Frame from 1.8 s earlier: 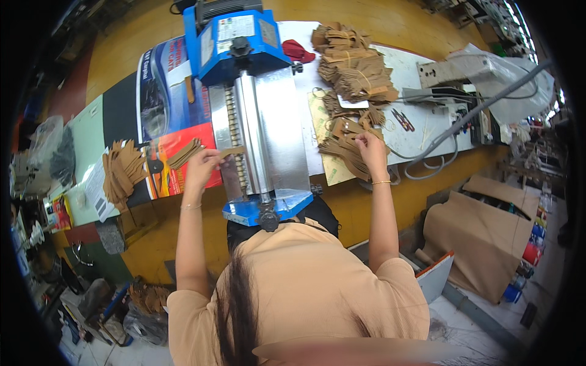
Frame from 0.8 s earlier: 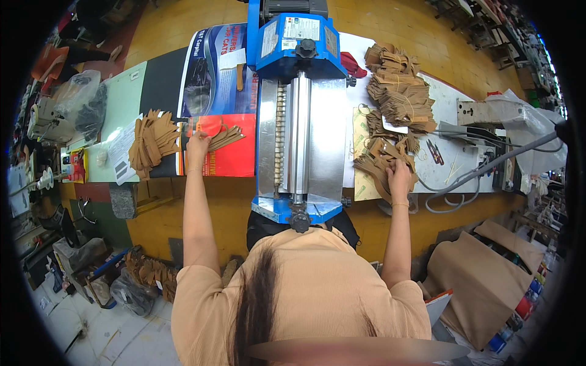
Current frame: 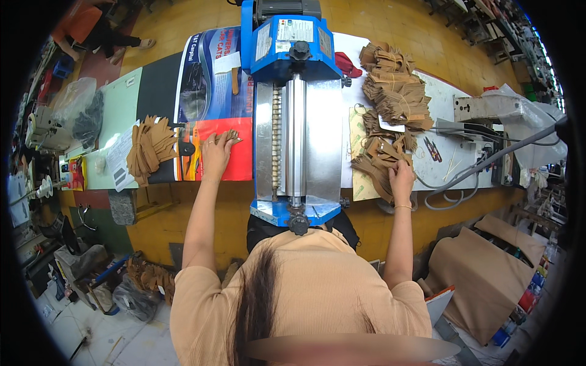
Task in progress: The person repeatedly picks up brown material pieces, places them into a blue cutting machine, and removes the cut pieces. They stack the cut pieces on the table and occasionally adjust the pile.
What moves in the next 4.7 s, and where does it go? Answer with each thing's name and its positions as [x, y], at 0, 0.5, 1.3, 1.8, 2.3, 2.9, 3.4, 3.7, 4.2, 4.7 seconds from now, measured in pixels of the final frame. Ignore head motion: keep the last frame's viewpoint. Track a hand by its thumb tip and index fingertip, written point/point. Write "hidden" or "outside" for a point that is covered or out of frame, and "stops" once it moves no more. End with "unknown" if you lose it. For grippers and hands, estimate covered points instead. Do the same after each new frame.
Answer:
brown material strip: hidden [380, 147] [325, 151] [348, 156] [352, 150] [343, 160] [325, 179] [341, 163] [309, 154] [283, 154]
left hand: [231, 142]/[225, 132] [243, 152]/[232, 132] [270, 154]/[264, 139] [261, 147]/[256, 133] [255, 148]/[250, 133] [262, 145]/[260, 132] [301, 147]/[308, 145] [277, 143]/[281, 138] [270, 153]/[274, 153] [270, 143]/[273, 152]
right hand: [392, 169]/[396, 168] [377, 151]/[378, 143] [323, 149]/[323, 146] [353, 150]/[353, 153] [351, 150]/[352, 146] [353, 168]/[359, 130] [348, 166]/[331, 142] [335, 163]/[334, 160] [313, 154]/[318, 152] [324, 151]/[326, 148]

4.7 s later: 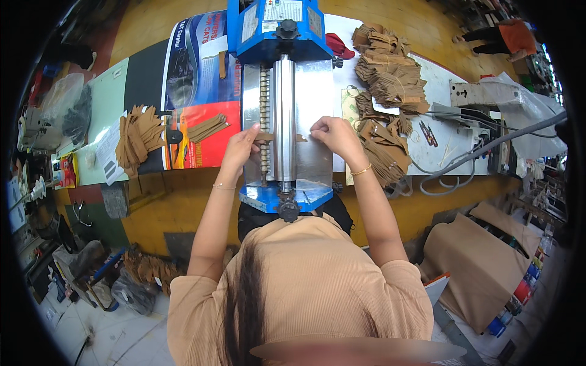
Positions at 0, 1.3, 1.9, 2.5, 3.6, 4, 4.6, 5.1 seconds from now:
brown material strip: [273, 137] [198, 126] [205, 123] hidden hidden hidden hidden hidden
brown material strip: hidden hidden [381, 150] [301, 139] [210, 115] [198, 123] hidden hidden
brown material strip: hidden hidden hidden hidden hidden hidden [312, 142] [276, 140]
left hand: [258, 127]/[263, 136] [191, 126]/[192, 124] [191, 125]/[184, 122] [264, 131]/[264, 136] [195, 122]/[196, 117] [189, 125]/[188, 122] [242, 127]/[240, 124] [262, 129]/[263, 139]
right hand: [315, 133]/[317, 130] [376, 155]/[382, 154] [377, 153]/[377, 147] [303, 139]/[306, 135] [378, 157]/[382, 153] [379, 156]/[383, 154] [320, 141]/[322, 141] [332, 139]/[333, 138]

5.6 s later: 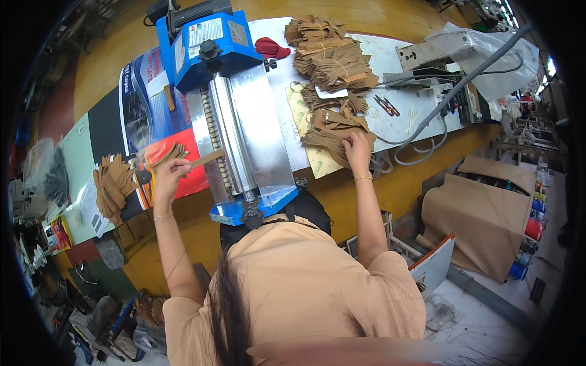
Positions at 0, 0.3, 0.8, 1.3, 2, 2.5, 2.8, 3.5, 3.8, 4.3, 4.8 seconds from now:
brown material strip: [205, 159] [164, 154] [165, 158] hidden hidden hidden hidden hidden hidden hidden hidden
brown material strip: hidden hidden hidden [276, 144] [230, 154] [194, 162] [162, 159] [167, 160] hidden hidden hidden
brown material strip: hidden hidden hidden hidden hidden hidden hidden hidden [342, 141] [278, 147] [250, 149]
left hand: [187, 166]/[187, 163] [156, 159]/[156, 156] [159, 163]/[156, 161] [200, 151]/[195, 147] [219, 153]/[220, 158] [181, 166]/[180, 163] [156, 161]/[156, 158] [158, 168]/[152, 166] [154, 172]/[141, 169] [208, 152]/[206, 150] [219, 146]/[224, 154]
right hand: [344, 141]/[348, 138] [341, 142]/[345, 138] [342, 139]/[342, 132] [279, 144]/[283, 143] [303, 134]/[305, 134] [343, 140]/[345, 136] [340, 139]/[343, 134] [342, 141]/[344, 139] [339, 144]/[341, 141] [278, 146]/[283, 144] [269, 143]/[269, 140]

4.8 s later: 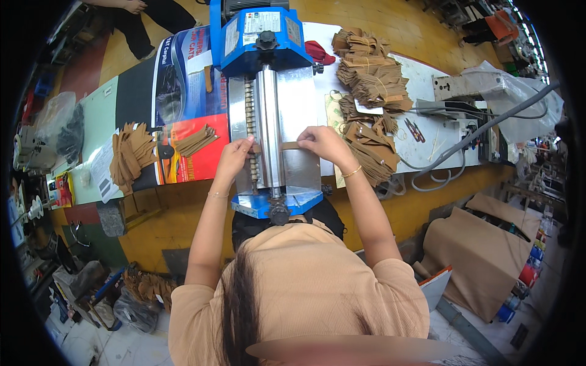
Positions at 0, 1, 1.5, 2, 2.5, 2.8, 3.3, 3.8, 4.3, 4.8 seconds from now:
brown material strip: [282, 146] [194, 129] [195, 138] [193, 137] hidden hidden hidden hidden hidden hidden
brown material strip: hidden hidden hidden [302, 102] [308, 101] [302, 140] [284, 141] [240, 147] [195, 135] hidden
brown material strip: hidden hidden hidden hidden hidden [306, 105] [306, 105] [304, 103] [304, 123] [290, 139]
left hand: [253, 137]/[254, 146] [181, 138]/[181, 134] [186, 143]/[179, 138] [188, 147]/[179, 139] [208, 141]/[197, 130] [248, 144]/[246, 139] [257, 140]/[258, 143] [231, 147]/[232, 144] [182, 137]/[182, 135] [223, 130]/[220, 130]
right hand: [303, 144]/[303, 141] [366, 153]/[368, 148] [353, 151]/[353, 148] [301, 108]/[305, 97] [306, 110]/[311, 99] [303, 143]/[303, 135] [293, 143]/[292, 133] [305, 110]/[308, 99] [308, 129]/[310, 121] [292, 144]/[292, 136]

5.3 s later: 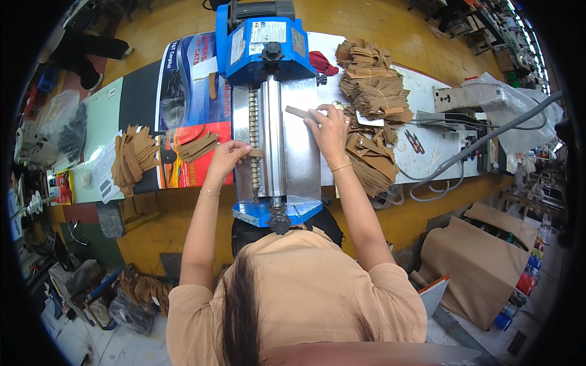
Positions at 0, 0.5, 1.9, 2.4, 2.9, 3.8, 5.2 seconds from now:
brown material strip: [255, 153] [235, 156] hidden hidden hidden hidden hidden
brown material strip: [305, 114] [310, 119] [251, 155] [234, 158] [193, 143] hidden hidden
brown material strip: hidden hidden [310, 116] [308, 116] [310, 115] [286, 155] [195, 143]
brown material strip: hidden hidden hidden hidden [309, 119] [309, 119] [291, 151]
left hand: [250, 147]/[247, 148] [229, 161]/[227, 160] [251, 159]/[250, 148] [243, 161]/[240, 155] [198, 135]/[199, 135] [254, 152]/[253, 148] [196, 148]/[190, 141]
right hand: [308, 122]/[312, 111] [313, 129]/[317, 120] [311, 122]/[314, 109] [311, 121]/[313, 112] [313, 122]/[313, 117] [301, 146]/[301, 142] [294, 149]/[295, 147]

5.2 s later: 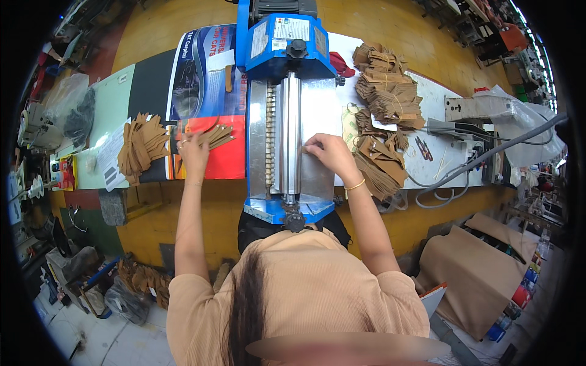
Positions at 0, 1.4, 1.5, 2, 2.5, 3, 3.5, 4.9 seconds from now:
brown material strip: [309, 149] [201, 131] [206, 135] hidden hidden hidden hidden hidden
small stack of brown strips: [214, 138] [214, 138] [214, 138] [215, 138] [213, 136] [213, 135] [211, 138] [212, 151]
left hand: [208, 140]/[202, 133] [195, 133]/[196, 134] [198, 134]/[198, 136] [208, 129]/[205, 125] [219, 143]/[208, 131] [218, 147]/[208, 129] [213, 150]/[206, 136] [217, 153]/[214, 150]
right hand: [309, 148]/[310, 146] [327, 143]/[328, 140] [326, 143]/[327, 140] [327, 145]/[328, 141] [328, 146]/[329, 143] [333, 152]/[334, 148] [406, 165]/[405, 165] [419, 154]/[422, 153]

